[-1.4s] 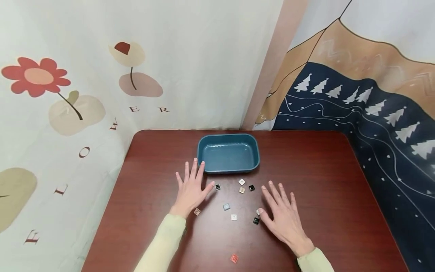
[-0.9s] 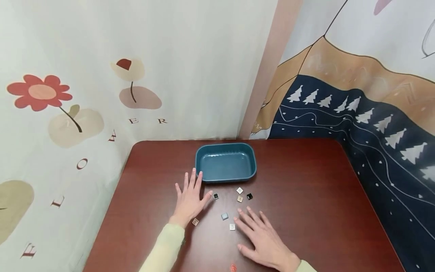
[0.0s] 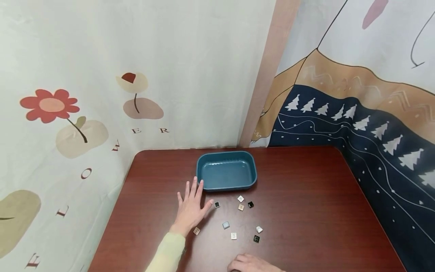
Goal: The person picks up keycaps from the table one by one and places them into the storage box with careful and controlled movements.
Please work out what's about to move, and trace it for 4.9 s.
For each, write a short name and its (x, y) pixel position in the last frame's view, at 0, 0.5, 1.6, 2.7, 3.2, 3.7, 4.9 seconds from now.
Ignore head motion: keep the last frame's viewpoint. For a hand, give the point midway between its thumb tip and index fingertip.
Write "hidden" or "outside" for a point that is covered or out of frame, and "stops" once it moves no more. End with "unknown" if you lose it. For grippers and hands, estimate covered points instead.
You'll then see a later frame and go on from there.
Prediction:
red keycap: hidden hidden (245, 189) hidden (244, 176) stops
right hand: outside outside (239, 192) (231, 172) (233, 170) (250, 172) (255, 179)

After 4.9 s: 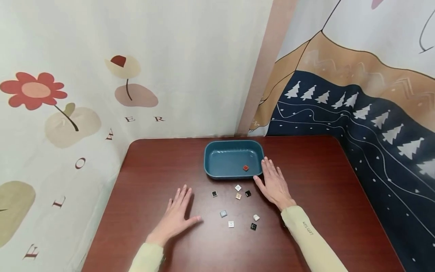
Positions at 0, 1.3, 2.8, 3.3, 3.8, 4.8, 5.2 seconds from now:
beige keycap: hidden (198, 212) (215, 173) (220, 163) hidden hidden (225, 167)
left hand: (190, 203) (193, 212) (212, 173) (217, 164) (219, 163) (223, 156) (222, 162)

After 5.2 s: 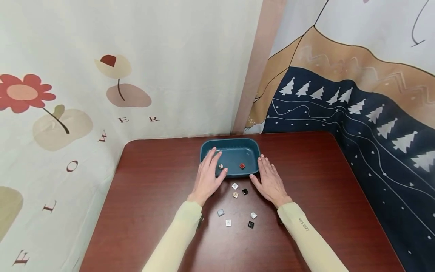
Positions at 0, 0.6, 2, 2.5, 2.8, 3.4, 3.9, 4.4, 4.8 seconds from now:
left hand: (217, 161) (212, 183) (221, 216) (218, 215) (217, 214) (213, 199) (206, 176) (210, 161) (214, 162)

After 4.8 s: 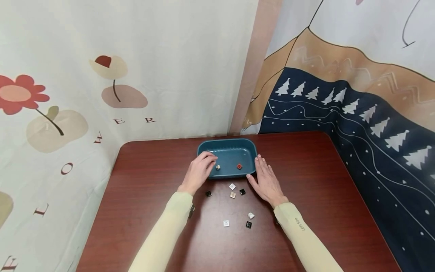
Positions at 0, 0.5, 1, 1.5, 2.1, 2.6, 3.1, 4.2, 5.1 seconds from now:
left hand: (211, 162) (210, 161) (210, 160) (206, 166) (201, 191) (208, 197) (208, 196) (204, 199) (205, 182)

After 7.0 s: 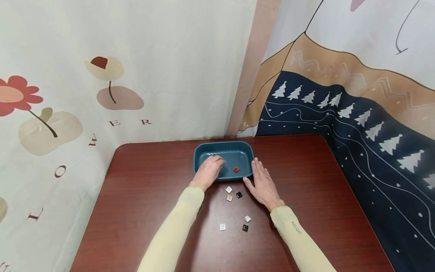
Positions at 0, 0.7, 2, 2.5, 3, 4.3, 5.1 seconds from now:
white keycap: (228, 190) (228, 190) (228, 190) (228, 190) hidden (239, 191) (236, 167)
left hand: (218, 165) (214, 163) (197, 178) unknown

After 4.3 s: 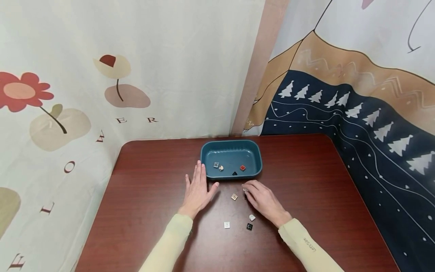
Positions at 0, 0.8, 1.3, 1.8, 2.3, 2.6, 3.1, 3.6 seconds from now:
white keycap: (244, 190) (242, 166) (237, 162) (236, 164) (233, 168) stops
right hand: (238, 191) (235, 167) (230, 162) (229, 162) (231, 166) (233, 173) (238, 190) (239, 199)

